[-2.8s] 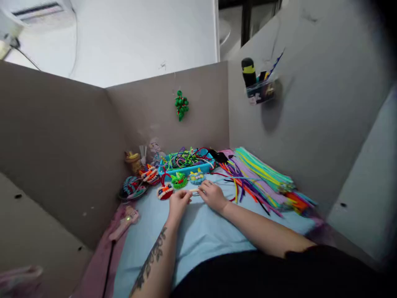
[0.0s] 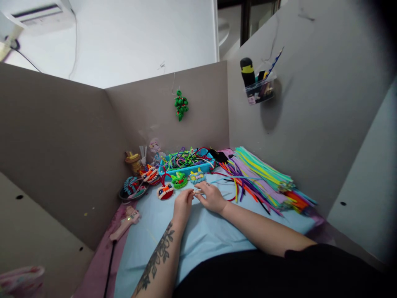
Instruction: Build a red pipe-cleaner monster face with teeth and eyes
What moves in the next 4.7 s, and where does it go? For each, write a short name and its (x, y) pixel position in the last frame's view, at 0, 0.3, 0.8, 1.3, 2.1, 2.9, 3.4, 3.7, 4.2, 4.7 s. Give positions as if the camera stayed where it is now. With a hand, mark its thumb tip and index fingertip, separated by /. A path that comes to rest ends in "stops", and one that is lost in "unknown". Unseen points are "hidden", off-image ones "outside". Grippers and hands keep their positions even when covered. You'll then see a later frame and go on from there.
right hand: (197, 194)/(195, 188) (198, 193)/(195, 194) (197, 196)/(196, 198) (197, 199)/(196, 200) (198, 194)/(194, 189) (199, 191)/(200, 194) (198, 191)/(199, 194) (197, 192)/(193, 191) (199, 193)/(196, 195) (199, 191)/(196, 193)

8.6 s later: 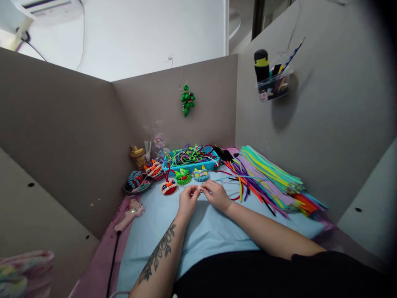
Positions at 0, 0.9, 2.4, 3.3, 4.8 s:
left hand: (201, 189)/(200, 189) (200, 190)/(200, 190) (192, 187)/(191, 186) (199, 193)/(197, 191) (200, 191)/(197, 194)

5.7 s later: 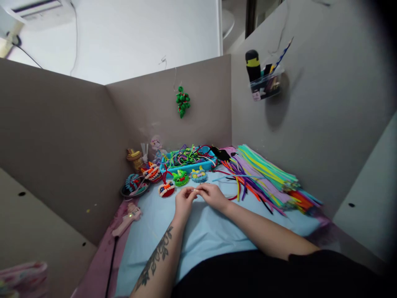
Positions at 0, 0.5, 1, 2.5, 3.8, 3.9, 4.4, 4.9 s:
pale pink pipe-cleaner piece: (195, 190) (196, 192) (196, 192) (194, 188) (183, 188) (183, 188) (190, 187) (193, 187)
left hand: (197, 191)/(195, 190) (198, 193)/(196, 193) (197, 190)/(196, 195) (190, 188)/(190, 186) (180, 184)/(179, 184) (181, 184)/(180, 185) (188, 186)/(189, 183) (191, 190)/(190, 188)
right hand: (198, 191)/(196, 194) (199, 190)/(197, 192) (198, 191)/(197, 194) (200, 191)/(198, 184) (198, 195)/(197, 199) (198, 195)/(197, 199) (195, 190)/(191, 188) (199, 188)/(196, 187)

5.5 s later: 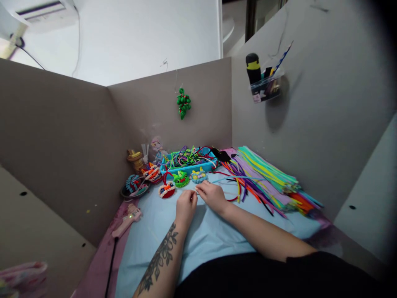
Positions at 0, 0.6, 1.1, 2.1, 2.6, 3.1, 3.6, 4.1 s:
right hand: (198, 189)/(196, 189) (198, 192)/(198, 194) (200, 196)/(199, 196) (200, 196)/(195, 199) (199, 192)/(196, 191) stops

